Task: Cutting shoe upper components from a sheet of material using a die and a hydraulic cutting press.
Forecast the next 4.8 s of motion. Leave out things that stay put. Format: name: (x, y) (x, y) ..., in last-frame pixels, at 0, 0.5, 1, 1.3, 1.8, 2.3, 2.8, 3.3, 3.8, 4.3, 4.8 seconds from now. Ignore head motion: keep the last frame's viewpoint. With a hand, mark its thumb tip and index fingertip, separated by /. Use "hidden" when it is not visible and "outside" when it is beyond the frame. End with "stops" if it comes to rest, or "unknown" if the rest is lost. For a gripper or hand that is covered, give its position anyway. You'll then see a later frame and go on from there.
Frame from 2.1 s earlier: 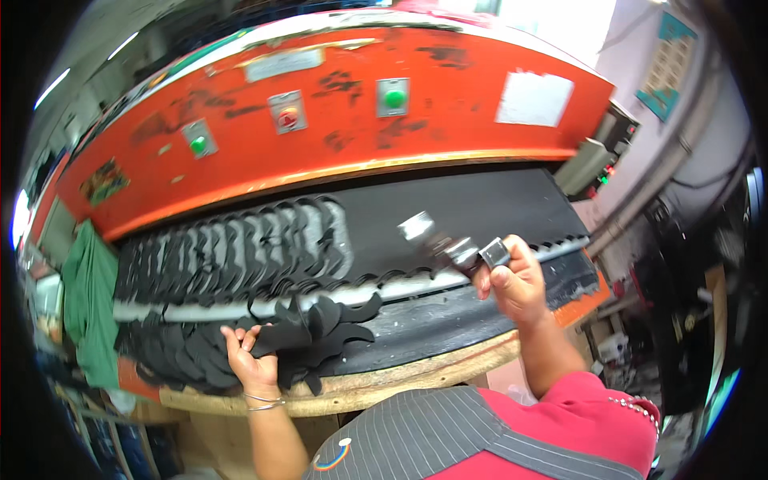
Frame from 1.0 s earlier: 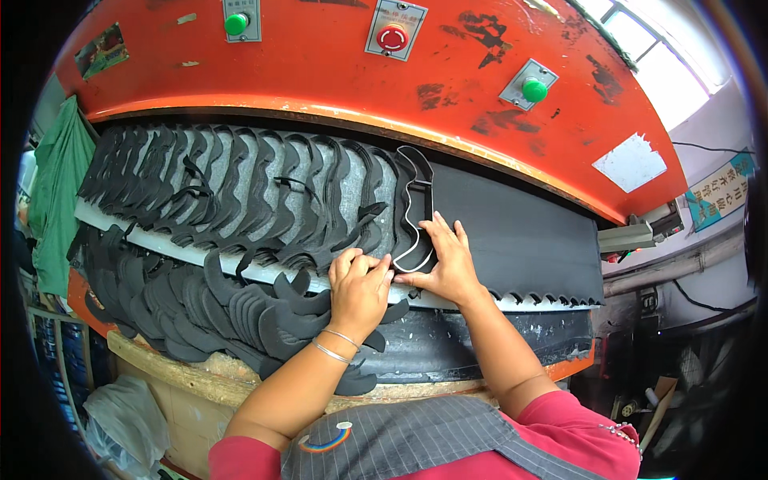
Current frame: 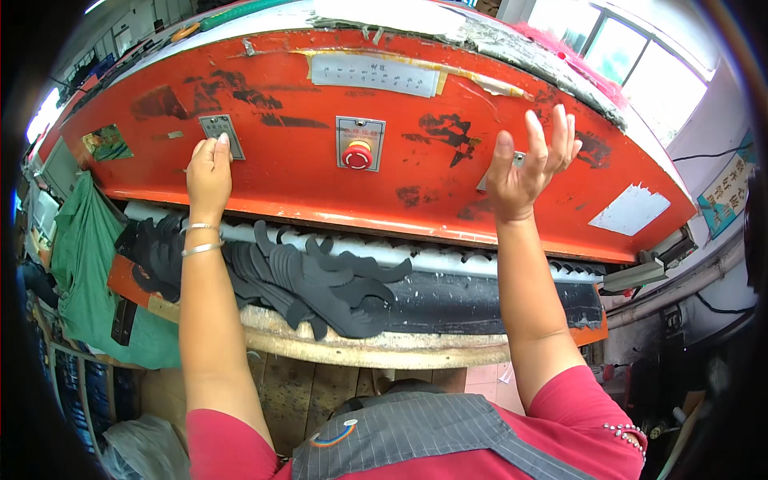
curved metal cutting die: (411, 228) (411, 228) (411, 228) (416, 226) (442, 207) (472, 291) (442, 216) (435, 212) (435, 219) (441, 231) hidden
sliding press table with wooden edge: (396, 310) (400, 301) (413, 304) (416, 310) stops
bunch of black wavy cut pieces: hidden hidden hidden hidden (440, 219) (389, 288) (347, 292) stops
left hand: (224, 138)/(221, 158) (389, 365)/(389, 341) (396, 370)/(391, 350) (409, 279)/(396, 251) (411, 278)/(393, 241) (360, 261)/(374, 279) (373, 277)/(358, 242) unknown
right hand: (501, 134)/(524, 113) (411, 369)/(416, 340) (424, 370)/(424, 348) (412, 262)/(413, 249) (469, 233)/(471, 221) (528, 306)/(522, 302) (434, 263)/(442, 257) (425, 266)/(436, 220) (425, 263)/(435, 218) (484, 181)/(510, 161) (438, 327)/(442, 302)

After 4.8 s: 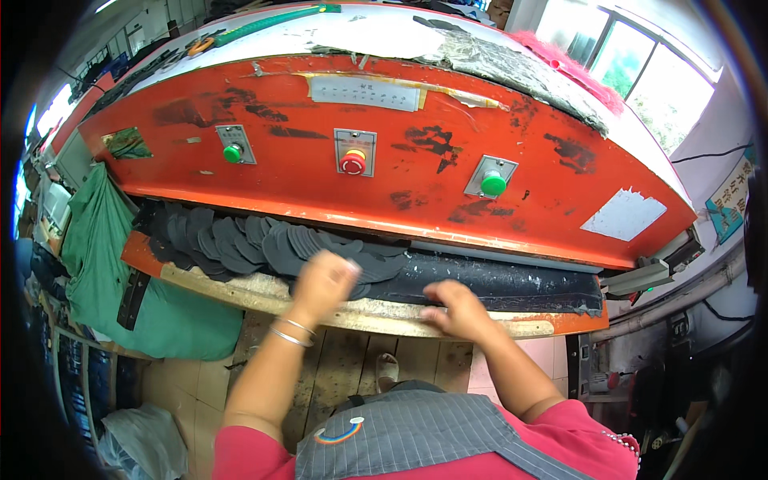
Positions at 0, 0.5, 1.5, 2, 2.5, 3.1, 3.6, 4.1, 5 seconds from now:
curved metal cutting die: hidden hidden (450, 210) (450, 270) (518, 221) (487, 216) stops
black material sheet: (429, 227) (429, 227) (429, 227) (429, 227) (429, 227) (429, 227) (429, 227) (510, 223) (505, 228)
sliding press table with wooden edge: (402, 282) (401, 278) (409, 316) stops
bunch of black wavy cut pieces: hidden hidden (448, 219) (445, 286) (367, 272) (394, 305) (383, 275) stops
left hand: (356, 270)/(349, 272) (395, 333)/(391, 315) (408, 287)/(406, 255) (463, 310)/(459, 283) (315, 256)/(327, 272) (334, 291)/(354, 314) (333, 267)/(311, 252) (433, 225)/(418, 218) (443, 248)/(434, 231)
right hand: (423, 316)/(427, 293) (419, 338)/(426, 321) (467, 217)/(466, 214) (472, 298)/(472, 291) (499, 260)/(506, 253) (398, 267)/(385, 258) (427, 274)/(424, 249) (571, 248)/(583, 251) (532, 238)/(543, 218)

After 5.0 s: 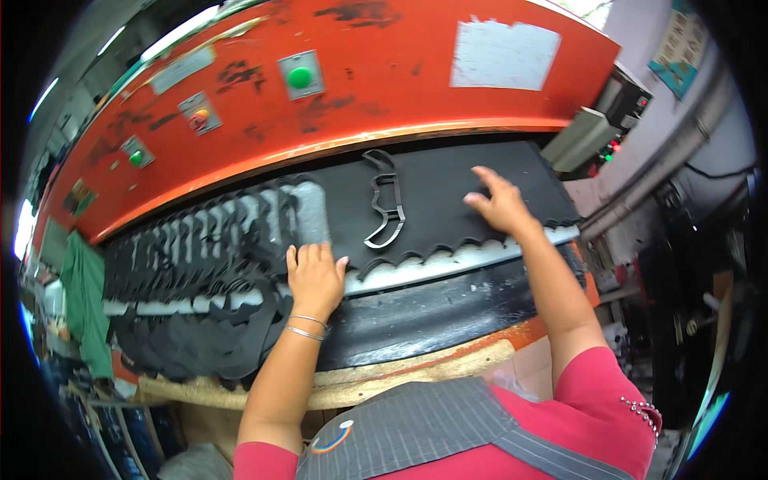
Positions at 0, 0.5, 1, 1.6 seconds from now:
curved metal cutting die: (385, 199) (345, 212) (344, 218) (311, 219)
black material sheet: (414, 206) (381, 215) stops
left hand: (343, 258)/(326, 242) (342, 274)/(335, 258) (340, 272)/(336, 261) (177, 211)/(166, 203)
right hand: (469, 200)/(477, 168) (353, 274)/(352, 232) (354, 276)/(349, 236) (318, 227)/(337, 172)

